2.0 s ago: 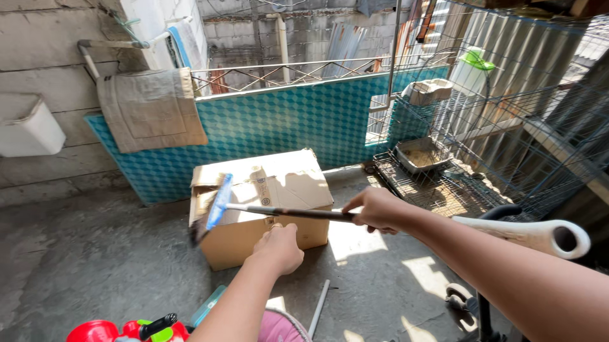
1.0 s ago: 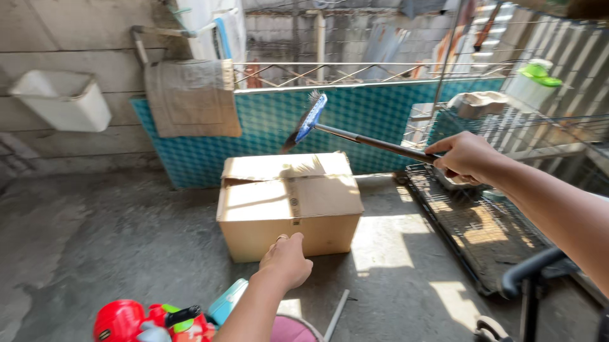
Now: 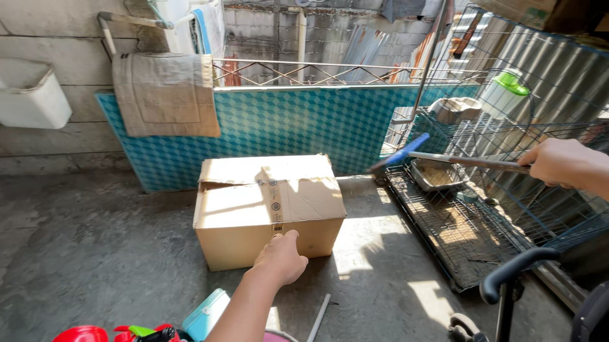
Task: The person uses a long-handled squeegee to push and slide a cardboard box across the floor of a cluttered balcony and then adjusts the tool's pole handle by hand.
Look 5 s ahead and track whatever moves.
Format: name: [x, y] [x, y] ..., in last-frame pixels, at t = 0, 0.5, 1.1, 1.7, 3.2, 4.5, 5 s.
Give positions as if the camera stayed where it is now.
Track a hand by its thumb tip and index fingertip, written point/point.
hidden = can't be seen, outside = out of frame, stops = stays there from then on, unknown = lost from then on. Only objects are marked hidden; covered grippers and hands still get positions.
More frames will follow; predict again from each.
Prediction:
long-handled broom with blue head: [495, 164] [302, 161] [445, 192] [356, 158] [351, 202] [370, 276] [390, 341]
left hand: [298, 260]/[291, 234] [245, 279]/[235, 252] [309, 264]/[300, 237] [291, 283]/[279, 260] [318, 300]/[306, 276] [327, 248]/[330, 257] [370, 308]/[360, 311]
right hand: [542, 169]/[522, 163] [332, 165]/[319, 156] [483, 198]/[469, 190] [392, 168]/[378, 157] [395, 212]/[366, 201] [417, 282]/[383, 268] outside

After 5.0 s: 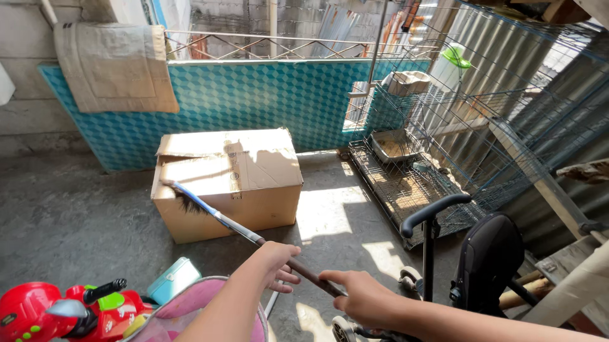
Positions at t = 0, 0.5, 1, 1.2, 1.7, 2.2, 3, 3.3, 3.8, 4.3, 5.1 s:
long-handled broom with blue head: [300, 269] [432, 281] outside [263, 316] [418, 301] [344, 285] [307, 265] [207, 313] [385, 264] [337, 276] [402, 261]
left hand: [295, 251]/[289, 256] [346, 265]/[327, 253] [260, 315]/[246, 294] [198, 338]/[191, 317] [225, 341]/[214, 323] [235, 333]/[219, 310] outside/[184, 334] outside outside/[208, 317] outside/[227, 321] outside/[219, 319]
right hand: [336, 303]/[320, 275] [464, 323]/[445, 289] outside outside/[275, 320] [443, 334]/[431, 304] [365, 317]/[354, 297] [316, 261]/[322, 264] [223, 306]/[226, 311] [402, 282]/[396, 267] [348, 300]/[345, 279] [411, 281]/[410, 277]

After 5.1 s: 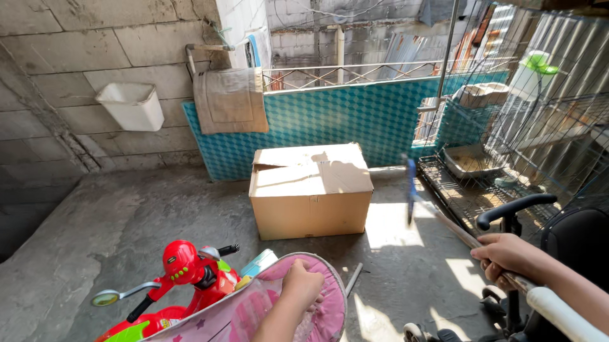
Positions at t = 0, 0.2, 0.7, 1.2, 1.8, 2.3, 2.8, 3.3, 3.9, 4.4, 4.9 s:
long-handled broom with blue head: [466, 237] [483, 233] [323, 213] [474, 214] [468, 224] [425, 147] [345, 145] [469, 153] [439, 151] [461, 177] [486, 156]
left hand: [319, 280]/[310, 264] [321, 280]/[314, 264] [285, 289]/[272, 276] [314, 290]/[304, 278] [375, 272]/[357, 256] [367, 243]/[352, 235] [319, 207]/[312, 206] [353, 204]/[348, 203] [364, 211]/[357, 210] [370, 214]/[363, 214] [394, 213]/[387, 214]
right hand: [474, 254]/[475, 254] [485, 247]/[486, 251] [337, 224]/[330, 217] [480, 221]/[486, 226] [476, 239]/[472, 229] [434, 158]/[426, 155] [348, 146]/[347, 153] [469, 166]/[472, 162] [446, 157]/[444, 156] [480, 189]/[468, 178] [500, 163]/[495, 159]

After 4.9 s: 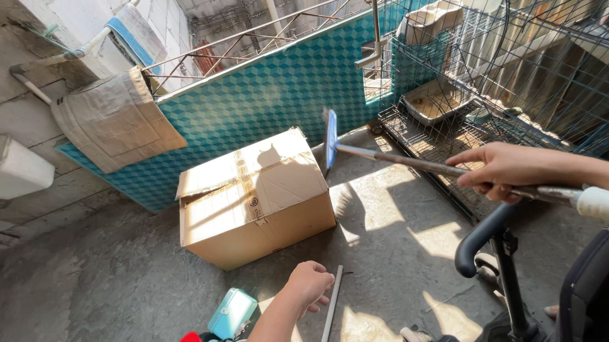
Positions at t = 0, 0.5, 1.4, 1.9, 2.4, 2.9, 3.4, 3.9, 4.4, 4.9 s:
long-handled broom with blue head: [438, 168] [426, 227] [256, 223] [183, 277] [265, 266] [324, 274] outside outside outside [238, 315]
brown cardboard box: [257, 199] [257, 199] [257, 199] [257, 199] [270, 196] [293, 187] [291, 193] stops
left hand: [330, 280]/[325, 272] [321, 284]/[317, 279] [251, 225]/[218, 177] [192, 272]/[191, 270] [269, 264]/[264, 261] [333, 260]/[324, 265] [290, 318]/[249, 282] outside outside outside
right hand: [459, 184]/[451, 166] [441, 234]/[433, 222] [282, 252]/[265, 220] [175, 308]/[178, 287] [269, 298]/[260, 268] [344, 326]/[327, 277] outside/[307, 339] outside outside [246, 323]/[257, 322]

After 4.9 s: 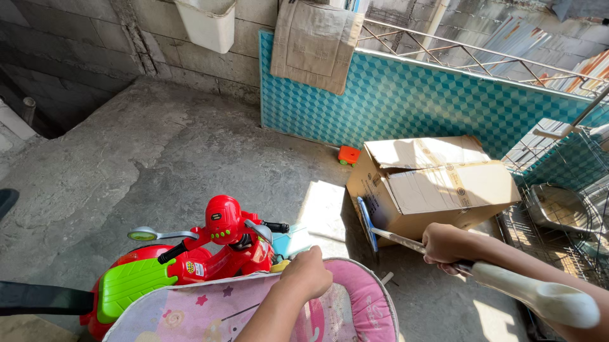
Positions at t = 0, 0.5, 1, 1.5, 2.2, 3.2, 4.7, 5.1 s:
long-handled broom with blue head: [419, 247] [372, 155] [431, 215] [512, 310] [443, 227] [445, 163] [469, 180] [473, 198]
brown cardboard box: [428, 190] [428, 190] [422, 205] [452, 230] stops
left hand: [321, 273]/[315, 261] [297, 272]/[293, 263] [333, 265]/[330, 256] [385, 295]/[381, 285] [334, 282]/[331, 277] [350, 239]/[345, 235] [374, 257]/[365, 253] [375, 271]/[369, 267]
right hand: [428, 256]/[433, 261] [376, 150]/[383, 151] [452, 216]/[457, 217] outside/[550, 328] [456, 248]/[465, 249] [478, 169]/[463, 165] [484, 173]/[491, 182] [486, 188]/[481, 195]

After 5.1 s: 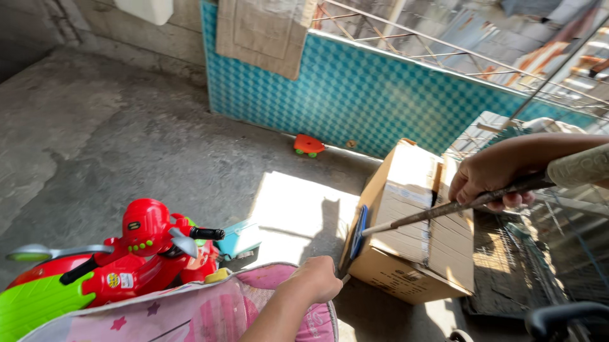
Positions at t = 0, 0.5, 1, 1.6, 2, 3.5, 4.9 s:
long-handled broom with blue head: [447, 208] [458, 275] outside outside outside outside [528, 306]
left hand: [333, 284]/[329, 277] [348, 330]/[343, 324] outside outside outside outside [516, 321]/[521, 296]
right hand: [462, 198]/[457, 205] [482, 288]/[476, 281] outside outside outside outside outside/[532, 321]

